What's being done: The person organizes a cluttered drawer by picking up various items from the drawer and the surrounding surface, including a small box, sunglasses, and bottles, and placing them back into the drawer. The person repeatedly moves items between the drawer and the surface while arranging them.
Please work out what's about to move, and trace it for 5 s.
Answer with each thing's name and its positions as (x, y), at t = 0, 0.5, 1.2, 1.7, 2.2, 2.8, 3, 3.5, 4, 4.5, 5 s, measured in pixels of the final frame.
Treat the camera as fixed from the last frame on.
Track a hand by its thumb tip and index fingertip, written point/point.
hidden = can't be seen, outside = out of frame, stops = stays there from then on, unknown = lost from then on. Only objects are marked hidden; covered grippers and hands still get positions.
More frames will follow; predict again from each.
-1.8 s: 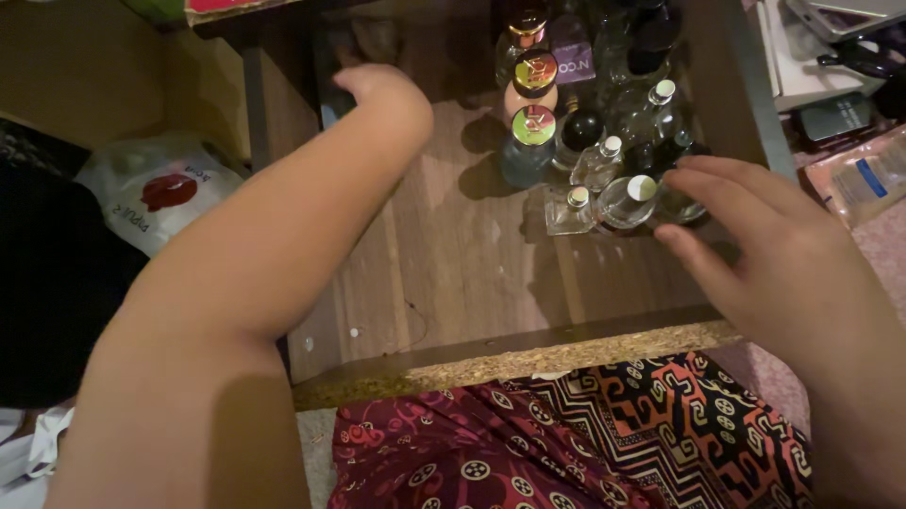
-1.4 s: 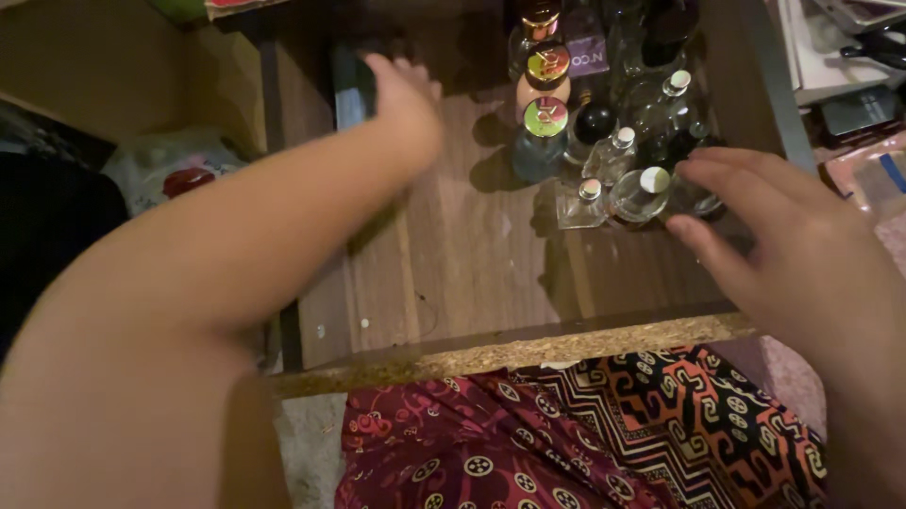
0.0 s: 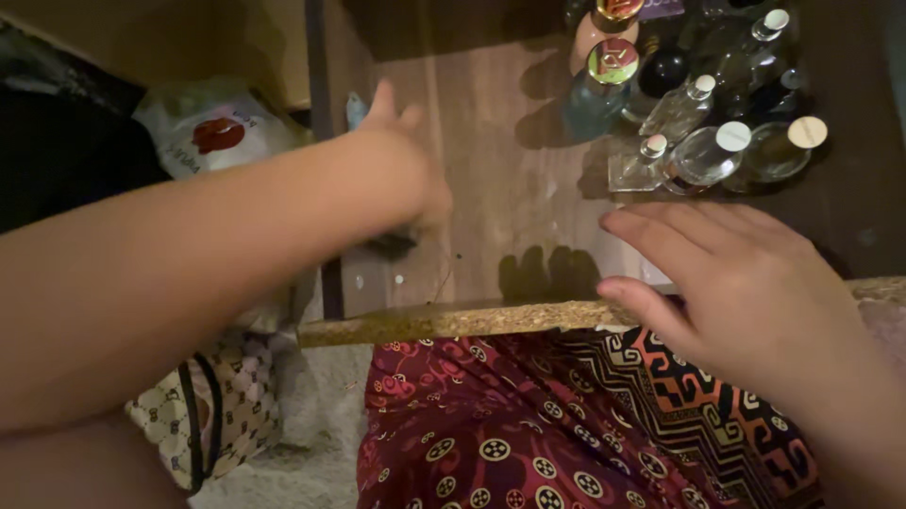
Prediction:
light blue clear case with clasp: (360, 122) (380, 285) (522, 220) (789, 193) (816, 218) (845, 182) (839, 175) (821, 185) (743, 214) (731, 214) (743, 209)
small white cardboard box with heart print: outside outside outside outside outside outside outside outside outside (833, 268) (762, 264)
left hand: (406, 241)/(422, 208) (344, 286)/(414, 252) (499, 236)/(509, 176) (728, 229)/(739, 148) (701, 231)/(850, 237) (724, 237)/(852, 172) (737, 214)/(855, 172) (742, 222)/(845, 187) (616, 249)/(803, 139) (651, 254)/(602, 222) (642, 252)/(652, 217)
right hand: (607, 291)/(625, 224) (612, 299)/(621, 234) (828, 266)/(825, 207) (882, 239)/outside (894, 229)/outside outside outside (869, 6)/outside outside (886, 309)/(840, 230) (842, 281)/(815, 225)

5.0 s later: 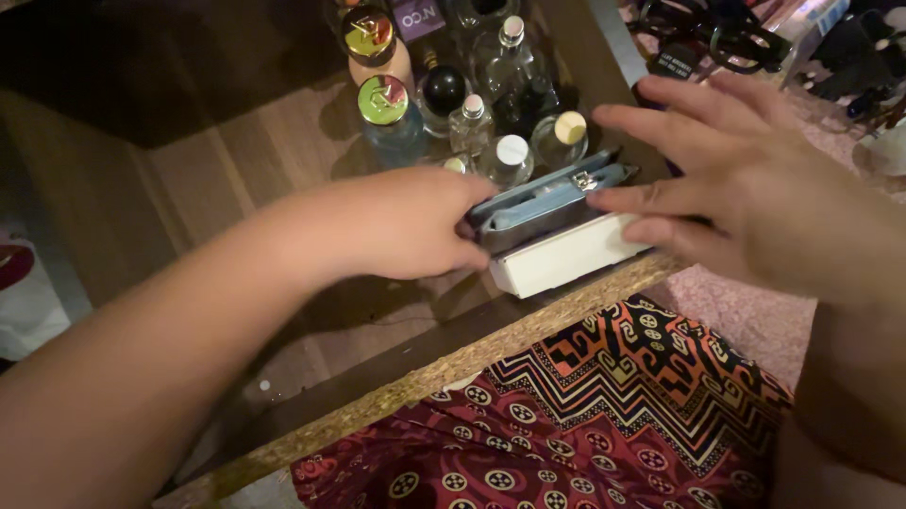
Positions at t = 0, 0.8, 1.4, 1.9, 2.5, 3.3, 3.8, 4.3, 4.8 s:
light blue clear case with clasp: (548, 204) (564, 211) (581, 201) (571, 208) (602, 198) stops
small white cardboard box with heart print: (569, 254) (589, 250) (595, 248) (596, 253) (647, 224) outside outside (862, 187) (828, 198)
left hand: (481, 265)/(484, 227) (494, 278)/(476, 235) (529, 297)/(545, 223) (525, 248)/(507, 206) (545, 296)/(626, 247) outside (877, 226)/outside (755, 212)/(789, 201) (766, 210)/(800, 188)
right hand: (640, 244)/(604, 203) (650, 237)/(637, 188) (658, 254)/(639, 206) (660, 233)/(643, 174) (844, 224)/(830, 150) outside outside (882, 248)/outside (832, 236)/(821, 230)

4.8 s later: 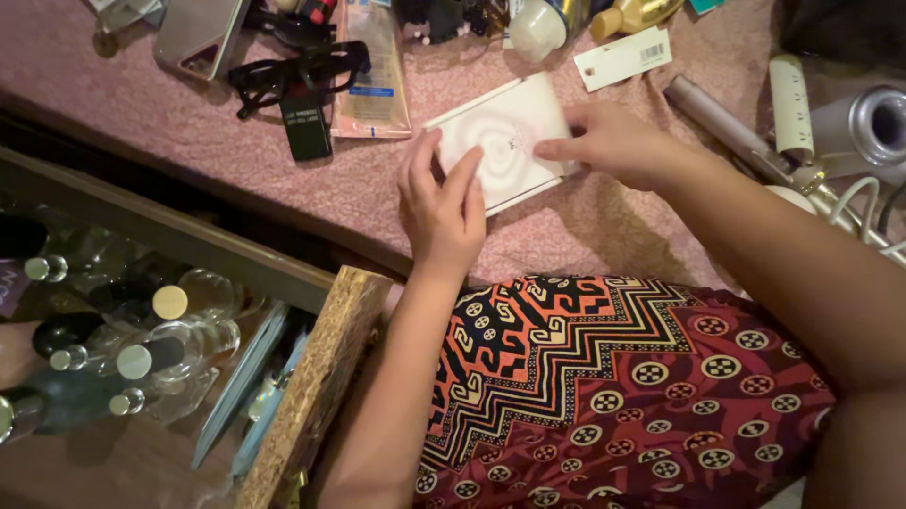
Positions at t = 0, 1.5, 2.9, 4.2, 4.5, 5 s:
small white cardboard box with heart print: (498, 144) (497, 169) (500, 157) (501, 147) (507, 145) (506, 153)
green and silver foil packet: hidden (490, 189) (490, 189) (494, 172) (486, 171) (480, 177)
left hand: (476, 180)/(477, 149) (455, 191)/(436, 131) (462, 165)/(438, 99) (493, 167)/(440, 86) (520, 197)/(445, 98) (513, 187)/(444, 93)
right hand: (541, 153)/(538, 146) (561, 104)/(549, 45) (556, 158)/(552, 156) (541, 191)/(550, 164) (525, 181)/(519, 166) (523, 175)/(498, 144)

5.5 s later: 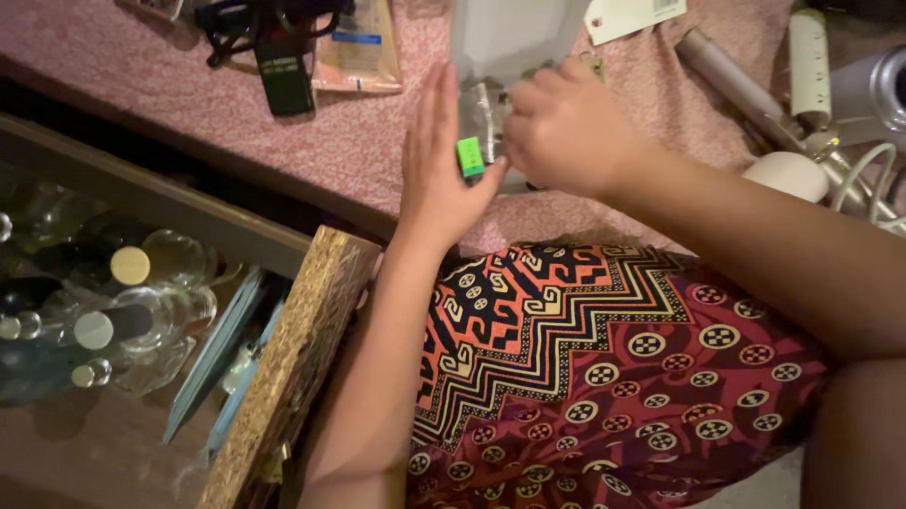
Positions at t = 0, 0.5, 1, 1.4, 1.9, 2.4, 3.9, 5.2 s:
small white cardboard box with heart print: (498, 110) (506, 125) (510, 123) (500, 113) hidden hidden (512, 159) (488, 133)
small set of keys: (596, 68) (596, 68) (593, 74) (622, 73) hidden outside hidden hidden
small set of keys: hidden (620, 74) (600, 81) (623, 69) (221, 469) outside hidden hidden
green and silver foil packet: (474, 150) (486, 146) (508, 149) (498, 144) hidden hidden hidden hidden
left hand: (502, 161)/(443, 65) (473, 160)/(443, 70) (495, 156)/(450, 76) (475, 153)/(439, 84) outside outside (483, 231)/(461, 206) (471, 221)/(451, 148)
right hand: (514, 143)/(524, 131) (639, 55)/(634, 45) (573, 98)/(580, 55) (594, 98)/(589, 85) outside outside (556, 205)/(573, 189) (539, 203)/(540, 115)

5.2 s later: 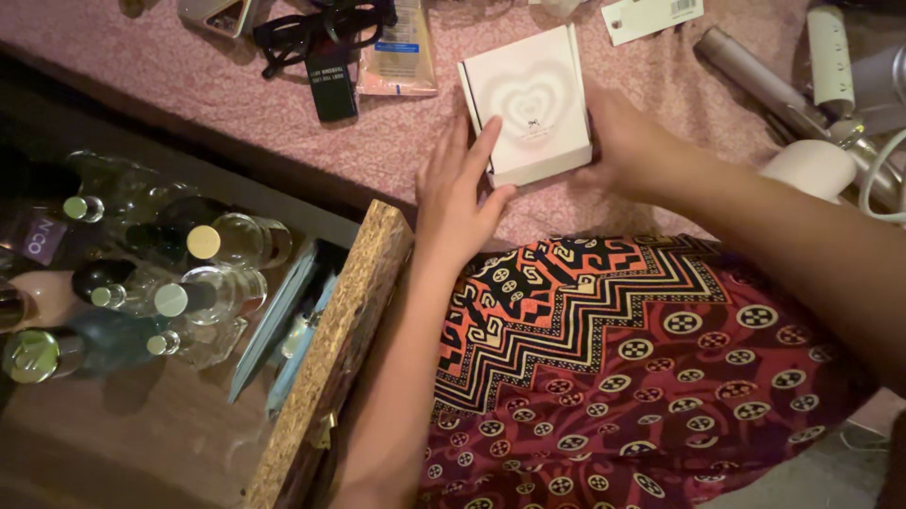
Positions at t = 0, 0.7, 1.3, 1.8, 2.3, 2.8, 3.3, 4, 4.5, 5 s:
light blue clear case with clasp: (286, 329) (286, 329) (286, 329) (286, 329) (286, 329) (286, 329) (286, 329) (286, 329) (286, 329) (258, 379)
small white cardboard box with heart print: (527, 107) (531, 110) (528, 108) (530, 109) (523, 104) (520, 89) (519, 90) (554, 110) (326, 75) (139, 279)
left hand: (511, 195)/(491, 122) (504, 189)/(482, 132) (519, 177)/(483, 129) (518, 187)/(499, 124) (529, 194)/(496, 126) (526, 177)/(502, 120) (545, 177)/(506, 119) (574, 173)/(499, 100) outside/(43, 447) (231, 461)/(198, 384)
right hand: (578, 177)/(579, 88) (581, 176)/(566, 66) (571, 168)/(571, 71) (576, 152)/(592, 157) (579, 136)/(600, 123) (586, 104)/(599, 73) (580, 127)/(567, 44) (618, 124)/(609, 56) (390, 125)/(366, 22) (187, 213)/(170, 127)

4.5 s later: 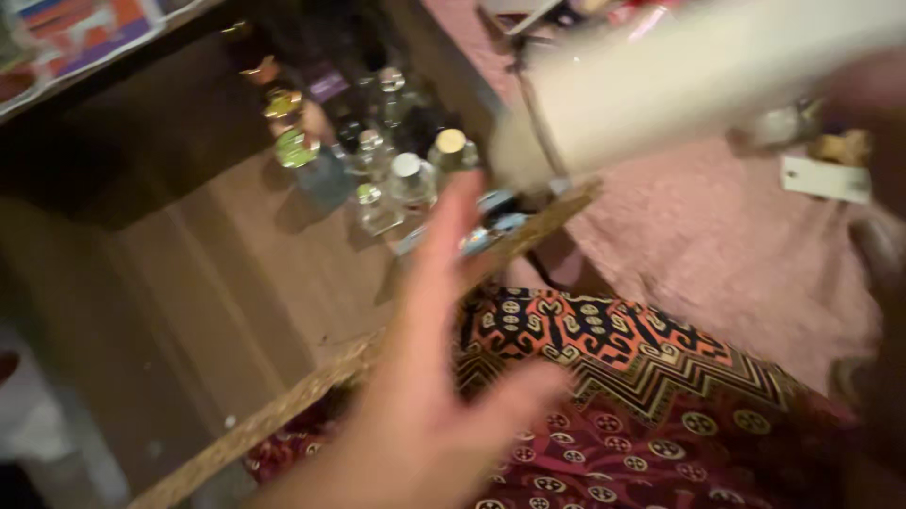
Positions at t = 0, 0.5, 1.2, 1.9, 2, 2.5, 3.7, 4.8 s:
light blue clear case with clasp: (484, 223) (430, 256) (429, 207) (439, 205) (447, 205) (450, 189) (487, 204) (487, 204)
small white cardboard box with heart print: (694, 78) (457, 134) (446, 243) (454, 248) (455, 249) (466, 234) (515, 223) (515, 223)
peach tube with blue label and red cap: (622, 84) (622, 84) (622, 84) (622, 84) (622, 84) (622, 84) (645, 79) (705, 5)
left hand: (564, 376)/(465, 188) (393, 298)/(408, 231) (392, 253)/(396, 211) (426, 281)/(459, 229) (434, 292)/(463, 231) (446, 321)/(440, 217) (514, 324)/(516, 189) (529, 229)/(549, 164)
right hand: (721, 133)/(749, 60) (563, 110)/(563, 52) (505, 240)/(472, 195) (524, 271)/(476, 214) (529, 271)/(480, 217) (517, 271)/(492, 218) (616, 86)/(651, 44) (715, 5)/outside

